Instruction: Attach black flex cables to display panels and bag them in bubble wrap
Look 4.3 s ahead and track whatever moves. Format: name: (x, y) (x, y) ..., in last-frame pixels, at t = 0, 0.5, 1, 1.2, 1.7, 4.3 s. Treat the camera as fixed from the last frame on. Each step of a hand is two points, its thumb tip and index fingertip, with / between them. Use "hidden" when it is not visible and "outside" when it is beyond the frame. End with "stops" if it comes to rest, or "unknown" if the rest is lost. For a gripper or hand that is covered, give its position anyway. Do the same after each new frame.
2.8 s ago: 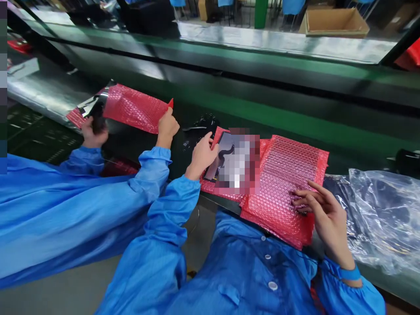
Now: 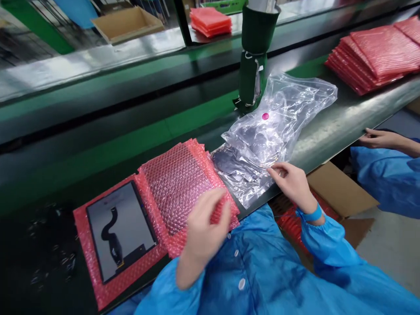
red bubble wrap bag: (182, 192) (182, 192) (182, 192) (182, 192) (182, 192) (184, 205)
black flex cable: hidden hidden hidden (270, 178) (291, 157) hidden
left hand: (223, 199)/(219, 184) (246, 186)/(247, 188) (253, 185)/(255, 186) (252, 183)/(253, 183) (215, 218)/(216, 210) (176, 173)/(175, 153)
right hand: (267, 171)/(270, 172) (260, 187)/(257, 186) (258, 179)/(256, 176) (275, 179)/(278, 184) (311, 176)/(315, 175) (190, 248)/(187, 246)

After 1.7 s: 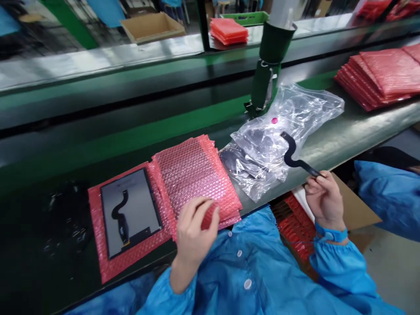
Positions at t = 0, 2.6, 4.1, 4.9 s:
red bubble wrap bag: (193, 180) (191, 195) (192, 189) (192, 189)
silver display panel: hidden hidden (216, 174) (191, 184)
black flex cable: (295, 161) hidden (244, 229) (238, 237)
left hand: (218, 211)/(219, 202) (186, 164)/(186, 146) (174, 180)/(165, 168) (176, 190)/(167, 180)
right hand: (313, 180)/(317, 179) (192, 236)/(189, 235) (236, 195)/(255, 200) (220, 220)/(227, 233)

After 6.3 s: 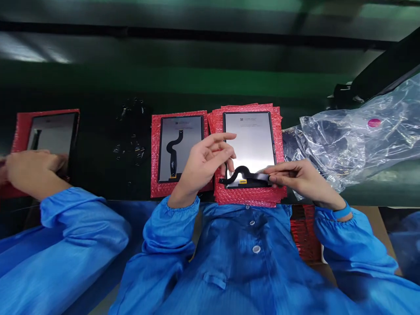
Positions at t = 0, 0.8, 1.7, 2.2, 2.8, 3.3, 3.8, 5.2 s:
black flex cable: (247, 173) (255, 144) (244, 149) (248, 167) (241, 151) (239, 153) (236, 154) (235, 154)
left hand: (238, 150)/(237, 138) (242, 187)/(246, 179) (241, 185)/(241, 175) (243, 171)/(244, 164) (240, 158)/(233, 160) (242, 190)/(243, 184) stops
right hand: (267, 180)/(264, 173) (254, 167)/(257, 155) (245, 170)/(255, 175) (262, 166)/(266, 168) (237, 177)/(240, 174) (244, 178)/(247, 176) (244, 177)/(249, 176) (248, 176)/(249, 177)

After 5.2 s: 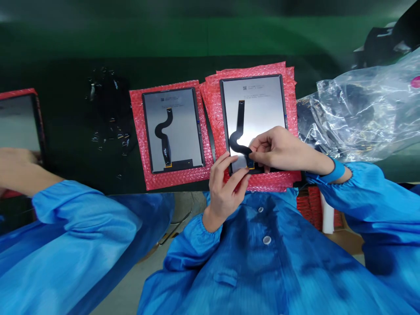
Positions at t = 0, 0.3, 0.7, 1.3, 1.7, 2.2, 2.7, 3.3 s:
black flex cable: (237, 135) (237, 135) (235, 136) (234, 137) (232, 139) stops
left hand: (246, 174)/(248, 170) (246, 174)/(248, 170) (246, 174)/(248, 167) (245, 174)/(247, 168) (245, 174)/(245, 168) (241, 174)/(252, 170) (241, 173)/(248, 166) (217, 155)/(214, 149)
right hand: (254, 160)/(254, 161) (253, 159)/(254, 161) (253, 161)/(253, 163) (253, 164)/(255, 168) (251, 163)/(259, 169) (251, 166)/(263, 170) (250, 164)/(260, 168) (285, 147)/(281, 144)

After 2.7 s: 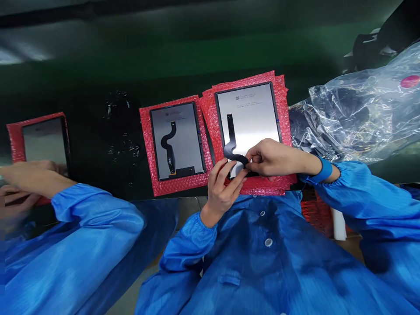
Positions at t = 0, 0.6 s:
left hand: (241, 177)/(247, 170) (217, 162)/(215, 156)
right hand: (248, 169)/(258, 173) (281, 151)/(278, 148)

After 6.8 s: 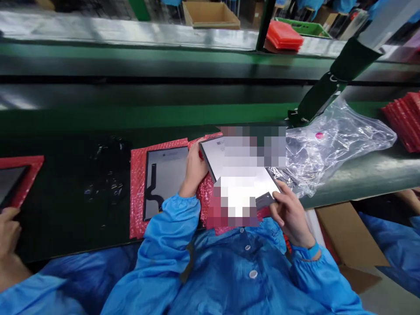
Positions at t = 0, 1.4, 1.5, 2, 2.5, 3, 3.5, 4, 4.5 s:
black flex cable: hidden hidden hidden (293, 188) (399, 186) (254, 168) (233, 175) (229, 177) (228, 174)
left hand: (209, 151)/(209, 140) (198, 152)/(194, 149) (198, 151)/(194, 148) (199, 152)/(197, 146) (198, 145)/(197, 139) (217, 193)/(217, 187) (231, 216)/(236, 205) (230, 216)/(235, 208) (230, 216)/(236, 210)
right hand: (277, 192)/(271, 184) (287, 184)/(289, 175) (288, 184)/(287, 178) (296, 191)/(295, 192) (356, 216)/(367, 210) (240, 194)/(242, 193) (231, 199)/(243, 200) (233, 201)/(242, 204) (233, 202)/(243, 204)

